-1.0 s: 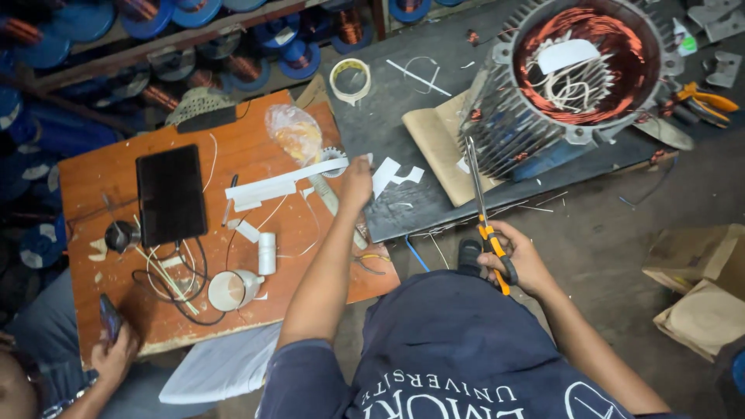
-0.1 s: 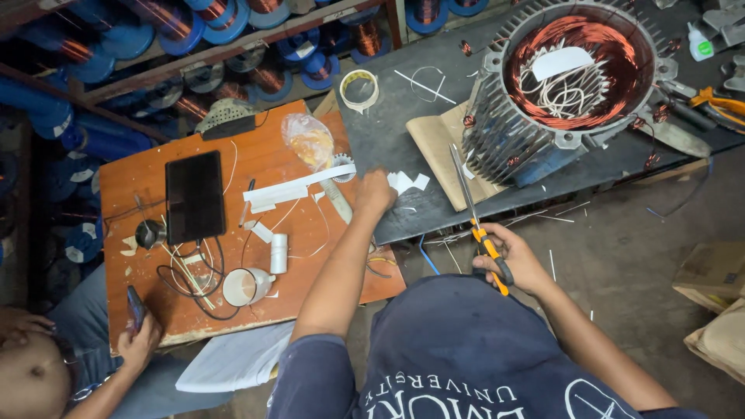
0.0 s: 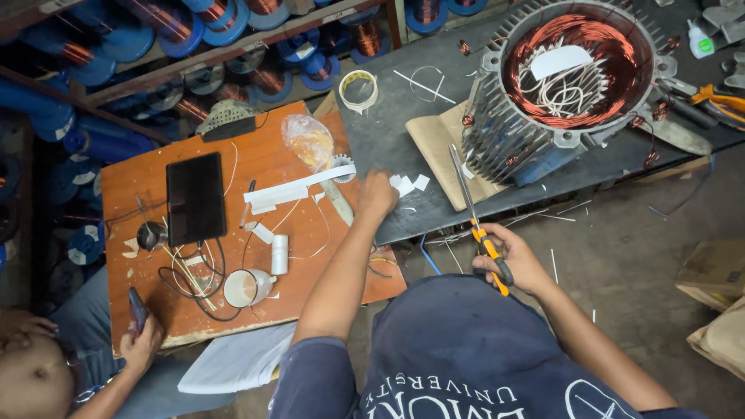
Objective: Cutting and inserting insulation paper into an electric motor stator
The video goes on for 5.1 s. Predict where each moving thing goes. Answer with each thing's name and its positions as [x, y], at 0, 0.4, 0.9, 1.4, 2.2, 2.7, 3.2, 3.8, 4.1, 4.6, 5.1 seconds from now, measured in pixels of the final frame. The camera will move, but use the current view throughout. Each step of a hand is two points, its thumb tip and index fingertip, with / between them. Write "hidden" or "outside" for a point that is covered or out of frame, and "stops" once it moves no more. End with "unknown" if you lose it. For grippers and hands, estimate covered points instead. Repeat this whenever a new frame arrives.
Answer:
orange-handled scissors: [477, 227] [476, 227] [479, 225] [457, 173] [448, 197] [444, 194] [446, 196] [447, 203] [450, 206] stops
white insulation paper pieces: [400, 184] [403, 182] [394, 174] [408, 183] [416, 167] [412, 168] [412, 171] [414, 175] [413, 174] [408, 172] [403, 169]
left hand: [390, 189]/[388, 176] [399, 194]/[395, 171] [394, 180]/[385, 168] [403, 187]/[400, 170] [414, 170]/[405, 168] [408, 171]/[399, 172] [410, 173]/[401, 175] [413, 175]/[403, 175] [413, 176]/[402, 175] [407, 176]/[397, 175] [398, 174]/[386, 171]
right hand: [472, 263]/[474, 230] [471, 264]/[474, 231] [472, 263]/[477, 230] [441, 214]/[453, 172] [441, 246]/[442, 206] [440, 241]/[439, 203] [439, 246]/[438, 210] [439, 252]/[440, 226] [443, 253]/[443, 223] [445, 255]/[443, 223] [450, 257]/[445, 216]

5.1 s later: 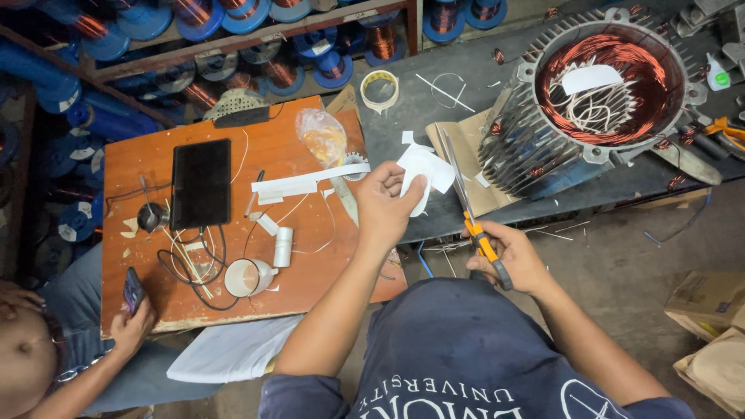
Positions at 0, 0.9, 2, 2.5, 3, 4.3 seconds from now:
white insulation paper pieces: [425, 173] [420, 172] [448, 197] [443, 198] [439, 203] [421, 200]
left hand: [421, 179]/[409, 174] [413, 179]/[403, 168] [450, 199]/[447, 177] [448, 201]/[445, 179] [441, 206]/[447, 182] [420, 201]/[433, 184]
right hand: [465, 265]/[463, 224] [470, 271]/[468, 242] [466, 270]/[461, 231] [464, 269]/[460, 231] [470, 275]/[466, 229] [471, 275]/[468, 242]

